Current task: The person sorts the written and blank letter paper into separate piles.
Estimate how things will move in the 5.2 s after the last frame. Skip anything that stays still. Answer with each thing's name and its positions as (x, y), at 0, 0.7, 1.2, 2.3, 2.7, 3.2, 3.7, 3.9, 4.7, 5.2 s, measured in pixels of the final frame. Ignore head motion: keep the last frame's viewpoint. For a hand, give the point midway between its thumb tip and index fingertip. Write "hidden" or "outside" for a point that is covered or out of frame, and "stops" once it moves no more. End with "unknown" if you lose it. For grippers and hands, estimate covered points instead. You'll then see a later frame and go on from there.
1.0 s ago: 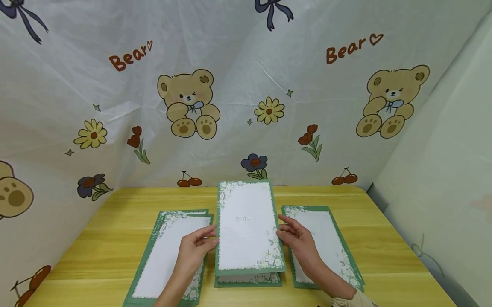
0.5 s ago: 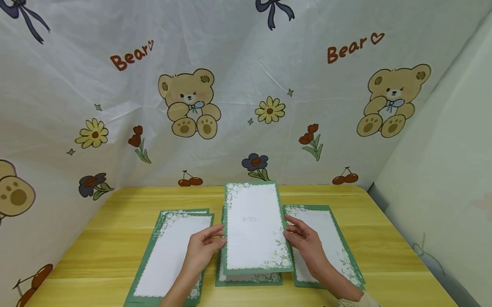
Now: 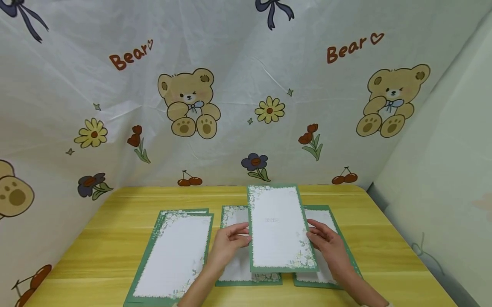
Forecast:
green-bordered letter paper with writing: (278, 226) (309, 231) (319, 237) (316, 243) stops
left hand: (253, 232) (284, 234) (296, 240) (293, 254) (295, 253) (257, 238) (233, 244) stops
right hand: (311, 227) (342, 232) (352, 239) (348, 249) (345, 244) (309, 236) (282, 244) (281, 246) (278, 249) (276, 249)

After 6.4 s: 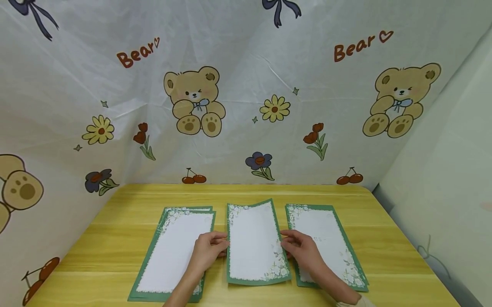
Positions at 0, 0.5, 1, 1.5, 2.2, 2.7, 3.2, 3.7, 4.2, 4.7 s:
blank green-bordered letter paper: (254, 240) (256, 238) (256, 228) (250, 226) (233, 225) (212, 234) (193, 244) (186, 249) (185, 252) (183, 254)
left hand: (231, 241) (232, 239) (228, 231) (222, 229) (204, 229) (182, 235) (164, 242) (157, 246) (156, 251) (155, 254)
right hand: (284, 238) (287, 235) (288, 227) (283, 225) (266, 226) (243, 235) (225, 244) (218, 248) (215, 249) (213, 251)

